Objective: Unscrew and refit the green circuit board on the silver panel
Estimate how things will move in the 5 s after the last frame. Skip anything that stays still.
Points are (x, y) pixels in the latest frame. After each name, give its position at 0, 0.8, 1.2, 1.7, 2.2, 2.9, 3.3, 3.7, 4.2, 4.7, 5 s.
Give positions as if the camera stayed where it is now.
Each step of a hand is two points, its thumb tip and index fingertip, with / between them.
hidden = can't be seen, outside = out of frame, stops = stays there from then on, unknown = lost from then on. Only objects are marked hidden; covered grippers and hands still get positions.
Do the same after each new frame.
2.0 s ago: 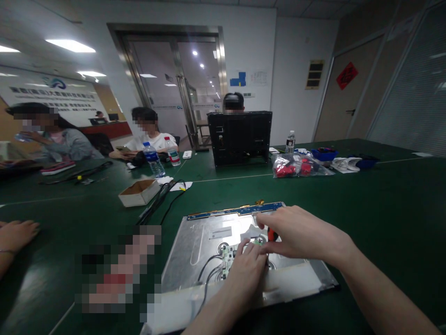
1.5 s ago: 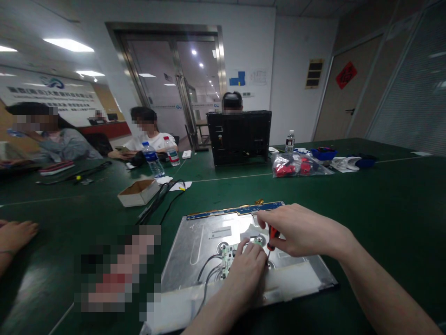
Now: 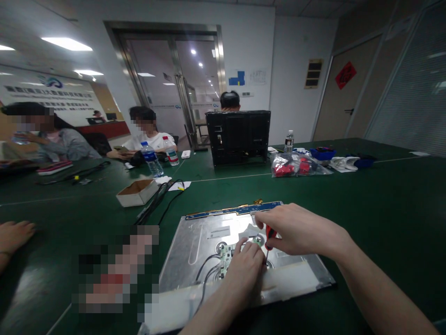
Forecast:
right hand: (271, 240)/(263, 234) (269, 244)/(263, 237) (270, 237)/(266, 235) (269, 240)/(266, 238) (269, 237)/(268, 237) (275, 245)/(265, 244) (277, 245)/(267, 243) (273, 245)/(266, 242) (266, 240)/(269, 234) (271, 246)/(264, 243) (270, 242)/(266, 242)

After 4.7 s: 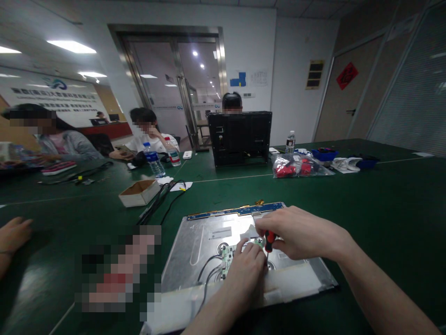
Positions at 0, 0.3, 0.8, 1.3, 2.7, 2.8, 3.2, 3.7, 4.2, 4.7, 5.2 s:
right hand: (273, 248)/(266, 244) (272, 243)/(268, 243) (275, 247)/(269, 242) (268, 247)/(269, 238) (264, 240)/(267, 232) (268, 241)/(263, 234) (267, 241)/(263, 233) (269, 244)/(265, 235) (263, 242)/(265, 234) (271, 243)/(264, 236) (272, 244)/(265, 235)

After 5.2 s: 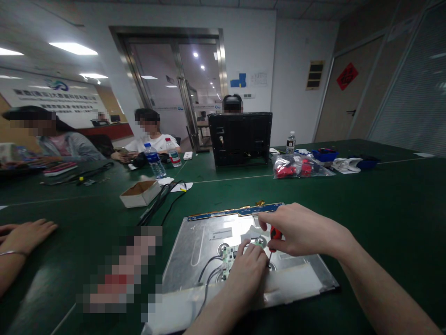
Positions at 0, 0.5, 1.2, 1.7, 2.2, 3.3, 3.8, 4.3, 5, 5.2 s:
orange-handled screwdriver: (274, 241) (274, 240) (274, 241) (272, 239) (275, 236) (294, 272) (315, 273) (324, 245) (347, 226) (365, 235)
silver display panel: (241, 264) (241, 264) (241, 264) (241, 264) (241, 264) (238, 261) (261, 272) (297, 256) (321, 241) (320, 242)
green circuit board: (243, 258) (243, 258) (243, 258) (243, 258) (243, 258) (243, 258) (269, 274) (304, 257) (329, 239) (330, 237)
left hand: (263, 264)/(265, 264) (262, 265)/(264, 266) (263, 266)/(264, 266) (263, 266)/(266, 263) (262, 266)/(264, 265) (174, 318)/(182, 286) unknown
right hand: (273, 245)/(266, 236) (273, 247)/(268, 237) (272, 249)/(266, 239) (269, 244)/(265, 235) (273, 243)/(268, 231) (285, 267)/(281, 258) (305, 266)/(308, 276) (313, 241)/(309, 239) (340, 224)/(338, 222) (351, 232)/(349, 233)

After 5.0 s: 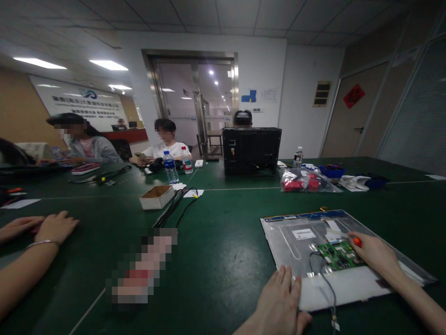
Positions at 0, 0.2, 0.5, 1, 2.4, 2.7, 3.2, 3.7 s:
orange-handled screwdriver: (358, 243) (378, 254) (381, 267) (372, 245) (342, 233) (371, 251) (373, 248) (333, 252)
silver display panel: (333, 254) (333, 253) (333, 252) (338, 251) (352, 245) (354, 240) stops
green circuit board: (340, 255) (341, 253) (341, 253) (345, 251) (357, 246) (361, 239) stops
left hand: (314, 321)/(299, 278) (317, 316)/(302, 276) (316, 314)/(303, 275) (321, 311)/(308, 273) (353, 299)/(337, 265) (354, 297)/(337, 263) (355, 292)/(339, 264) (332, 269)/(330, 263)
right hand: (351, 240)/(349, 238) (363, 249)/(361, 251) (370, 261)/(368, 261) (363, 243)/(362, 246) (335, 231)/(339, 235) (357, 250)/(359, 252) (362, 246)/(357, 246) (327, 250)/(331, 258)

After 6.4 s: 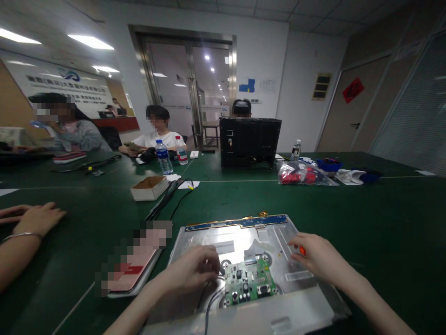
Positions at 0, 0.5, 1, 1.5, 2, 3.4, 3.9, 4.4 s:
orange-handled screwdriver: (302, 251) (284, 242) (292, 235) (277, 243) (263, 237) (300, 254) (280, 262) (279, 253)
green circuit board: (249, 281) (249, 281) (249, 281) (249, 281) (249, 281) (247, 281) (244, 263) (243, 259)
left hand: (213, 275)/(215, 277) (218, 289)/(219, 288) (217, 254)/(214, 256) (221, 254)/(221, 257) (218, 250)/(219, 253) (187, 285)/(189, 291) (204, 281)/(214, 275) (211, 278)/(220, 263)
right hand: (293, 255)/(286, 248) (280, 256)/(278, 255) (286, 244)/(283, 246) (267, 249)/(263, 250) (243, 250)/(236, 252) (275, 280)/(263, 273) (270, 258)/(261, 258) (267, 249)/(259, 251)

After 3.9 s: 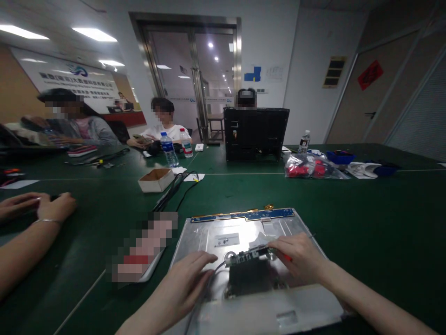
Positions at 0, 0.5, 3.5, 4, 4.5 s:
orange-handled screwdriver: (288, 258) (287, 249) (358, 214) stops
green circuit board: (249, 256) (248, 252) (252, 273) stops
left hand: (209, 272)/(219, 266) (216, 269)/(225, 254) unknown
right hand: (276, 251)/(267, 251) (274, 243)/(265, 244) (398, 215)/(394, 224) (258, 233)/(250, 232) (242, 232)/(239, 226)

